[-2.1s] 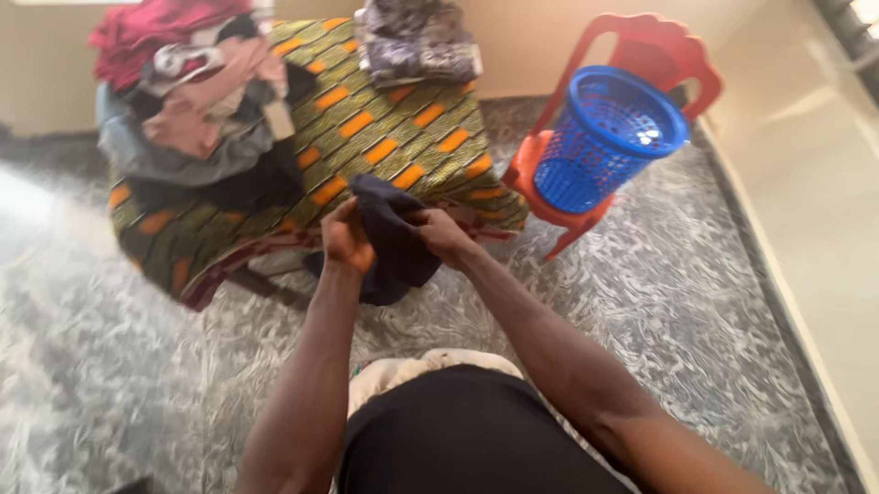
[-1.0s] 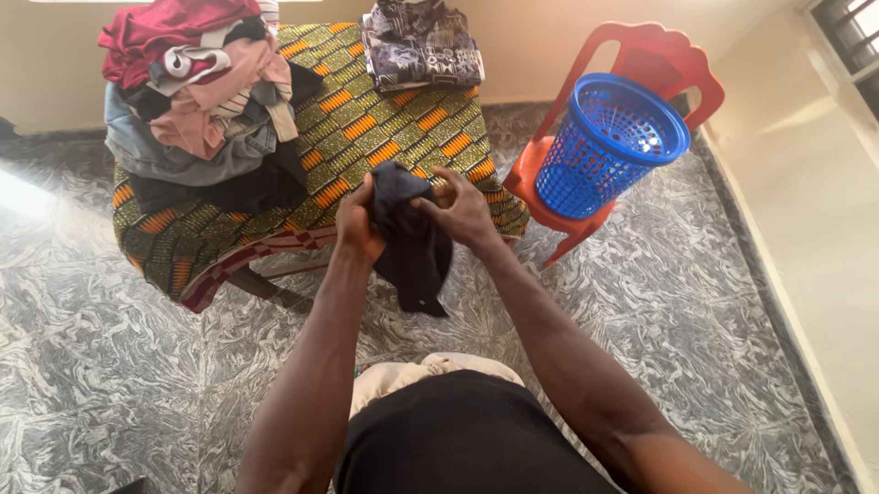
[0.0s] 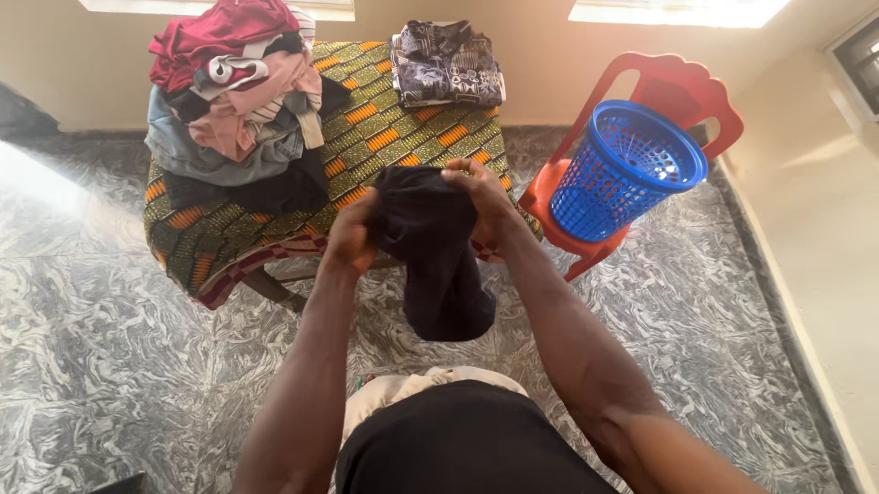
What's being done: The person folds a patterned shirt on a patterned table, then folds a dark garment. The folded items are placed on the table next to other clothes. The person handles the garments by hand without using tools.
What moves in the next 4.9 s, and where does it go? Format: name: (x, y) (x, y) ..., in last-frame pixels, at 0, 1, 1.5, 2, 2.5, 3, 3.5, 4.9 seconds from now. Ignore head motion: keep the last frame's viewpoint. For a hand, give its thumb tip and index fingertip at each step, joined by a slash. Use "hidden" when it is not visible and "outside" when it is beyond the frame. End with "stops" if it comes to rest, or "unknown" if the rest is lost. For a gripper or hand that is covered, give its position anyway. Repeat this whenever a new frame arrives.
dark navy garment: (434, 244) (423, 231) (431, 244) (452, 165) (404, 106) (386, 36) (403, 123) (404, 118)
left hand: (374, 188)/(399, 189) (388, 187)/(386, 200) (376, 153)/(399, 153) (416, 93)/(419, 79) (403, 130)/(396, 141) (327, 28)/(336, 36) (408, 98)/(394, 110) (403, 89)/(392, 78)
right hand: (445, 171)/(444, 166) (458, 176)/(444, 176) (455, 184)/(448, 190) (498, 92)/(476, 97) outside outside (418, 87)/(421, 105) (408, 77)/(419, 76)

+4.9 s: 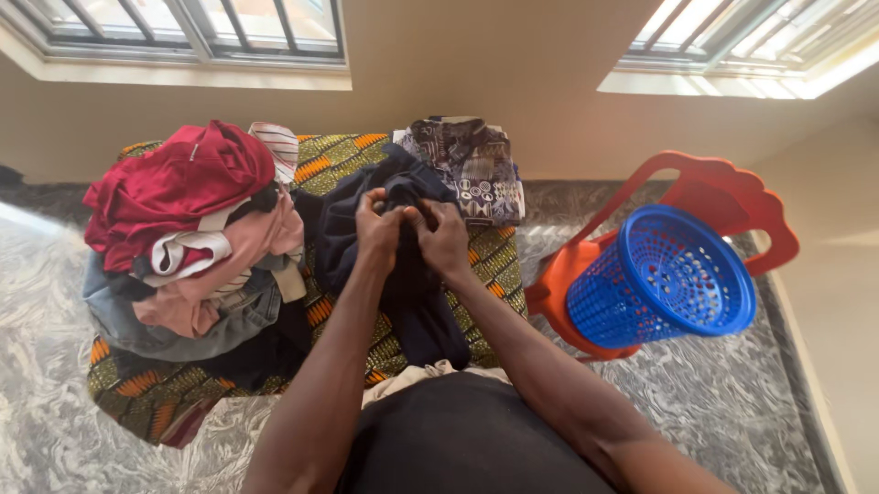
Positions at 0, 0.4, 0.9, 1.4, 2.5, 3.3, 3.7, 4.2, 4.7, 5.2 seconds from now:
left hand: (404, 213)/(391, 198) (384, 210)/(370, 198) (412, 228)/(395, 213) (350, 173)/(344, 184) (356, 193)/(373, 197) (357, 193)/(366, 205) (356, 186)/(386, 191) (354, 213)/(385, 209) (379, 217)/(354, 215) (420, 237)/(400, 222)
right hand: (410, 212)/(424, 204) (421, 213)/(425, 211) (427, 213)/(433, 204) (445, 205)/(447, 217) (451, 203)/(447, 198) (446, 197)/(441, 197) (404, 208)/(406, 205) (407, 228)/(412, 216) (428, 172)/(441, 170) (456, 162)/(469, 165)

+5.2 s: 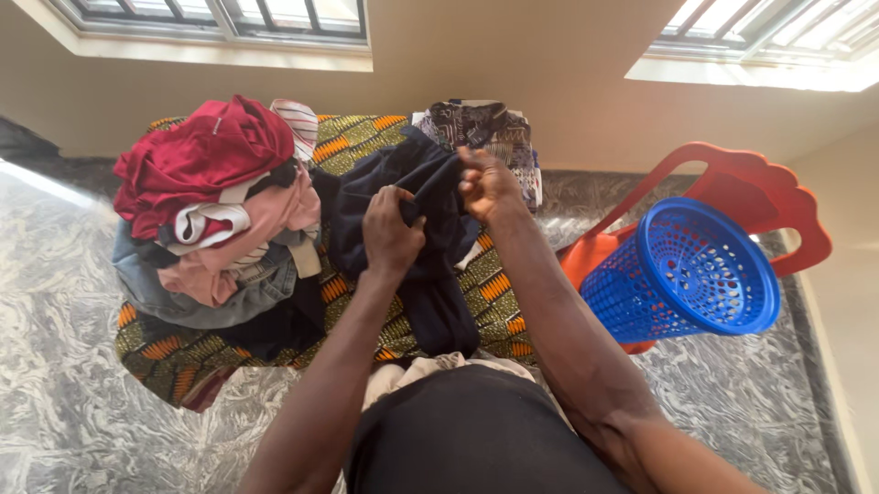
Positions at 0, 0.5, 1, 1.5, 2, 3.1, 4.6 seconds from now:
dark navy garment: (419, 231) (410, 240) (410, 232) (410, 226) (404, 231) (418, 216) (402, 226)
left hand: (423, 216)/(403, 200) (413, 206)/(400, 202) (407, 198)/(384, 205) (355, 174)/(366, 174) (350, 161)/(380, 167) (336, 189)/(329, 200) (364, 168)/(376, 173)
right hand: (462, 144)/(476, 147) (411, 200)/(417, 204) (428, 184)/(432, 178) (473, 173)/(471, 165) (403, 207)/(420, 189) (502, 121)/(504, 113) (420, 184)/(414, 188)

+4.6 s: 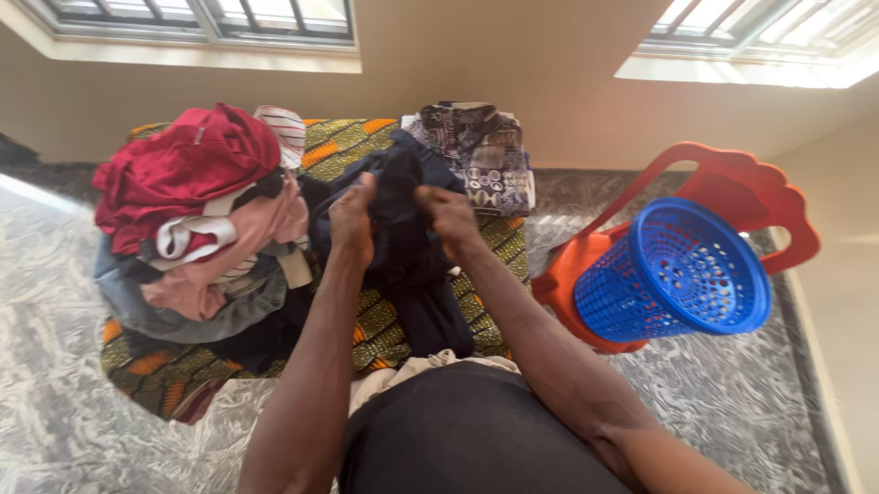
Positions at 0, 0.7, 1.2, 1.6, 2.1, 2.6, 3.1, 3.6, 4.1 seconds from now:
left hand: (360, 176)/(373, 180) (387, 195)/(384, 213) (383, 190)/(386, 188) (387, 189)/(380, 201) (391, 223)/(390, 220) (338, 186)/(364, 177) (375, 207)/(371, 200) (308, 198)/(301, 200) (330, 192)/(362, 190)
right hand: (417, 191)/(411, 194) (452, 182)/(444, 186) (435, 194)/(428, 186) (404, 204)/(414, 180) (452, 173)/(437, 168) (425, 202)/(438, 184) (409, 187)/(426, 212) (444, 154)/(455, 168) (409, 204)/(413, 198)

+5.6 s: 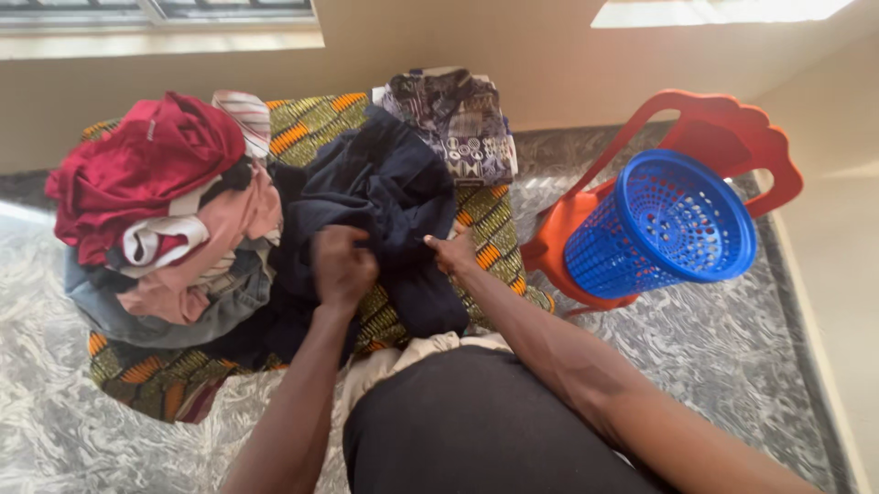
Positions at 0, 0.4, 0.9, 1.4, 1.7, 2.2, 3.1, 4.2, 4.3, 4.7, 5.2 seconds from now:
dark navy garment: (382, 226) (379, 229) (392, 238) (399, 228) (396, 233) (399, 228) (389, 235) (389, 223) (378, 215) (381, 240) (386, 247)
left hand: (360, 250)/(360, 238) (373, 214)/(366, 222) (393, 208)/(404, 203) (357, 194)/(357, 204) (413, 230)/(401, 244) (390, 178)/(390, 172) (326, 119)/(321, 114) (323, 194)/(323, 185) (312, 181)/(310, 172) (335, 160)/(347, 162) (382, 185)/(378, 182)
right hand: (424, 242)/(440, 233) (404, 215)/(399, 217) (419, 166)/(401, 178) (468, 157)/(465, 165) (428, 201)/(430, 203) (421, 193)/(409, 185) (442, 144)/(447, 146) (441, 117)/(438, 125) (441, 115)/(454, 112) (386, 212)/(399, 228) (394, 194)/(400, 193)

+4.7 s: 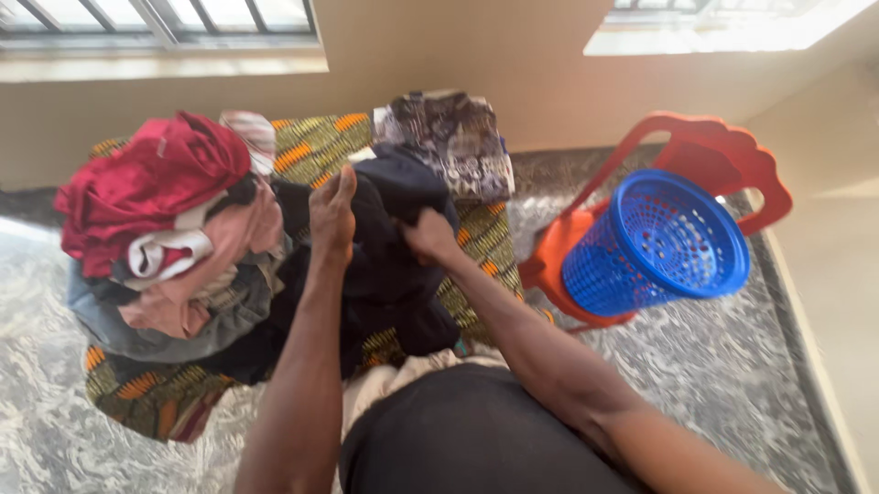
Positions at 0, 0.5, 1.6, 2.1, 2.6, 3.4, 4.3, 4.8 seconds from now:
dark navy garment: (387, 247) (392, 254) (399, 244) (399, 254) (401, 242) (403, 253) stops
left hand: (345, 168)/(357, 170) (390, 193)/(386, 190) (398, 168)/(400, 162) (394, 235)/(397, 233) (349, 174)/(349, 173) (403, 196)/(396, 201) (349, 188)/(374, 188) (406, 230)/(396, 205)
right hand: (393, 220)/(406, 235) (401, 202)/(408, 201) (399, 178)/(405, 161) (424, 175)/(421, 180) (449, 161)/(456, 153) (417, 202)/(416, 200) (394, 215)/(396, 216) (408, 185)/(412, 194)

